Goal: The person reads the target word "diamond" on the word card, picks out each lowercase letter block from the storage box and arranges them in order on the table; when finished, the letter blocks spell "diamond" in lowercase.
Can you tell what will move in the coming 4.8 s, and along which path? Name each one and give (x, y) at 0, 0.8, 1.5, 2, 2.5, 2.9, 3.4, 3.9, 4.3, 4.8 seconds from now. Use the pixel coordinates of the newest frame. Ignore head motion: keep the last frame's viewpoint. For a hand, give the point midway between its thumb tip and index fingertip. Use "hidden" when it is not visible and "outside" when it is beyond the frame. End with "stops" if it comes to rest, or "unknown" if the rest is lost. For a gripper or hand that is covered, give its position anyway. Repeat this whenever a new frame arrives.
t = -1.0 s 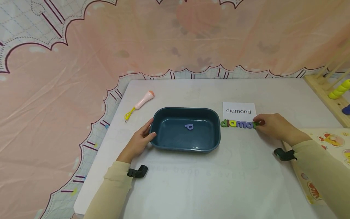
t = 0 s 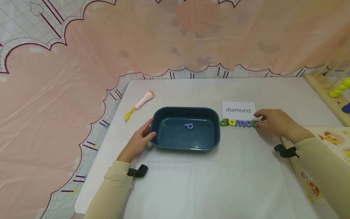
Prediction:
purple letter d block: (189, 126) (189, 126) (189, 126) (189, 126) (188, 127) (190, 129) (190, 131) (191, 133) (191, 133) (196, 128)
right hand: (251, 120) (212, 119) (188, 125) (185, 128) (186, 129) (186, 130) (185, 130) (186, 130) (186, 131) (193, 127)

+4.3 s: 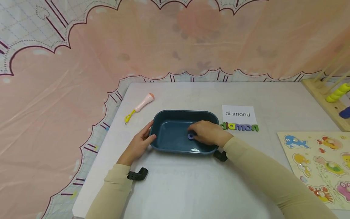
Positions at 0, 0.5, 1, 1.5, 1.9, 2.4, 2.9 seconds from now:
purple letter d block: (191, 136) (196, 130) (235, 123) (261, 123) (264, 125) (263, 127) (262, 128)
right hand: (186, 134) (193, 129) (232, 122) (258, 123) (261, 124) (259, 126) (258, 127)

